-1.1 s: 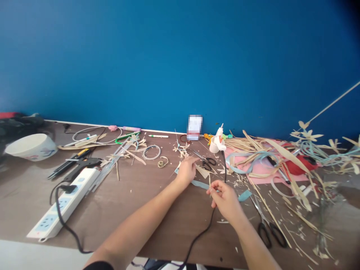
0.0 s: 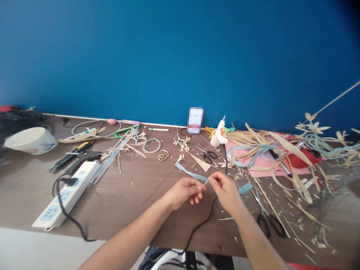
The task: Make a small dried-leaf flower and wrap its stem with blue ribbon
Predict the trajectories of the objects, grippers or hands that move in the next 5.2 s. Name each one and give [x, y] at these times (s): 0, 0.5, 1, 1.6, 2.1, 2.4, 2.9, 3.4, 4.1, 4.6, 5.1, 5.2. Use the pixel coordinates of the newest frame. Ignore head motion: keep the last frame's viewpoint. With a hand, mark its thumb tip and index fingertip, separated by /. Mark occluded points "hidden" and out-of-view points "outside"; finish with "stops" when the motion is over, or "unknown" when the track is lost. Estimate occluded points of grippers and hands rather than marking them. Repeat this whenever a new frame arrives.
thin dried-leaf strip: [205, 184] [210, 187] [209, 192] [211, 193] [210, 195] [211, 194] [208, 194] [207, 194] [209, 193] [212, 197] [213, 200] [213, 200]
left hand: [205, 187]/[205, 191] [210, 191]/[212, 199] [212, 192]/[211, 201] [213, 201]/[213, 205] [217, 208]/[204, 206] [215, 209]/[207, 207] [208, 200]/[207, 193] [199, 181]/[197, 189] [198, 183]/[199, 175] [213, 197]/[211, 201] [215, 202]/[214, 204] [215, 202]/[214, 204]
right hand: [209, 178]/[209, 183] [207, 185]/[207, 190] [209, 187]/[210, 190] [208, 183]/[216, 194] [208, 183]/[219, 195] [207, 182]/[218, 193] [203, 187]/[213, 195] [202, 203]/[205, 191] [215, 193]/[210, 192] [214, 195]/[209, 189] [213, 191]/[216, 196] [213, 191]/[217, 198]

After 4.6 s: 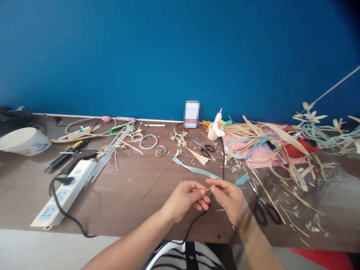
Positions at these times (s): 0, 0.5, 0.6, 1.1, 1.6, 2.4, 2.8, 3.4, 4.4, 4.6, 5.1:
thin dried-leaf strip: [209, 189] [210, 192] [210, 192] [208, 194] [209, 190] [203, 188] stops
left hand: [210, 189]/[208, 193] [212, 194]/[211, 196] [212, 194]/[211, 196] [211, 194]/[209, 200] [207, 196]/[207, 200] [205, 191]/[207, 192] [205, 193]/[202, 196] [203, 189]/[199, 191] [201, 187]/[199, 188] [200, 185]/[199, 187] [199, 182]/[202, 184]
right hand: [211, 187]/[206, 182] [210, 184]/[213, 188] [210, 183]/[214, 190] [206, 187]/[210, 194] [214, 178]/[213, 183] [206, 188]/[202, 189] [203, 189]/[200, 191] [201, 188]/[202, 193] [204, 186]/[202, 186] [203, 187]/[200, 187] [205, 185]/[204, 188]

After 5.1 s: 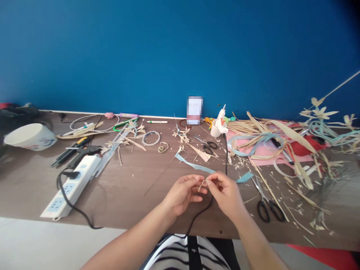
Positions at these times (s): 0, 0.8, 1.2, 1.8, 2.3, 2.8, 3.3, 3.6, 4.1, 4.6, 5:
left hand: [202, 178]/[205, 181] [207, 183]/[206, 182] [205, 181]/[200, 178] [205, 182]/[201, 173] [204, 179]/[198, 173] [203, 179]/[197, 173] [203, 186]/[208, 179] [204, 185]/[207, 185] [200, 184]/[203, 185] [203, 181]/[204, 182] [204, 183]/[205, 182]
right hand: [208, 181]/[207, 184] [212, 178]/[213, 182] [214, 178]/[213, 179] [208, 183]/[203, 185] [209, 184]/[205, 179] [212, 182]/[210, 185] [211, 184]/[208, 187] [210, 185]/[208, 189] [211, 186]/[209, 191] [208, 183]/[206, 187] [204, 183]/[205, 189]

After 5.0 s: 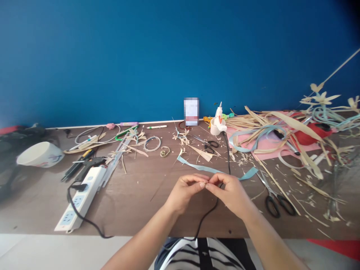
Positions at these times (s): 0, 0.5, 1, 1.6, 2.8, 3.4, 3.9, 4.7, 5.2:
thin dried-leaf strip: [206, 184] [205, 183] [207, 185] [207, 183] [207, 181] [209, 181] [199, 172] [203, 173] [204, 173]
left hand: [206, 184]/[207, 183] [208, 184]/[209, 189] [210, 185]/[211, 193] [210, 185]/[211, 192] [210, 181]/[210, 187] [208, 185]/[212, 188] [199, 171]/[200, 174] [204, 173]/[204, 176] [207, 172]/[207, 175]
right hand: [206, 183]/[209, 189] [209, 181]/[205, 185] [210, 181]/[210, 186] [209, 181]/[203, 178] [209, 176]/[205, 175] [211, 179]/[212, 185] [249, 157]/[246, 159] [237, 156]/[236, 157] [242, 158]/[241, 159]

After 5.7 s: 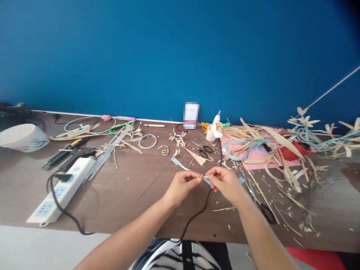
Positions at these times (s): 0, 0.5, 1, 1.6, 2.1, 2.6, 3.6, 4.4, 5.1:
thin dried-leaf strip: [202, 178] [200, 180] [197, 181] [194, 176] [194, 177] [196, 178] [197, 177] [199, 176] [204, 137]
small dried-leaf petal: [206, 177] [201, 175] [200, 175] [193, 169] [193, 169] [195, 171] [197, 172] [200, 171] [206, 131]
left hand: [204, 179]/[203, 179] [202, 181]/[202, 182] [199, 181]/[196, 174] [196, 176]/[195, 177] [195, 176]/[193, 177] [197, 179]/[198, 177] [199, 176]/[199, 180] [201, 176]/[201, 180] [208, 136]/[205, 138]
right hand: [207, 175]/[205, 177] [201, 174]/[199, 165] [200, 173]/[200, 165] [198, 175]/[198, 175] [194, 179]/[195, 183] [195, 178]/[197, 185] [198, 177]/[200, 176] [198, 174]/[200, 178] [214, 127]/[214, 134]

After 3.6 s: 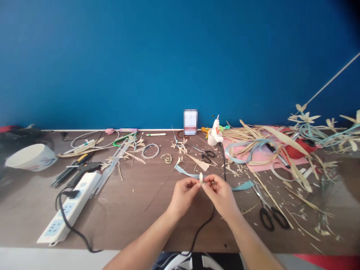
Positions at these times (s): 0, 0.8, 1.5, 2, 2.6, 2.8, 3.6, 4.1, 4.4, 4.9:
thin dried-leaf strip: [201, 184] [203, 183] [205, 142] [209, 137] [211, 136] [211, 134] [195, 152] [192, 162] [192, 165] [193, 167]
small dried-leaf petal: [201, 178] [204, 177] [206, 137] [209, 133] [211, 133] [210, 131] [191, 146] [189, 156] [190, 159] [192, 162]
white hot glue gun: [216, 131] [216, 131] [216, 132] [227, 130] [246, 126] [244, 133] [228, 143] [226, 156] [225, 168] [223, 171]
left hand: [203, 183]/[203, 187] [205, 183]/[205, 187] [209, 142]/[206, 144] [214, 137]/[212, 138] [214, 136]/[213, 137] [214, 135]/[212, 135] [198, 151]/[195, 153] [194, 160]/[193, 162] [194, 165]/[194, 168] [195, 168]/[195, 170]
right hand: [203, 184]/[204, 183] [202, 181]/[204, 185] [214, 132]/[215, 138] unknown

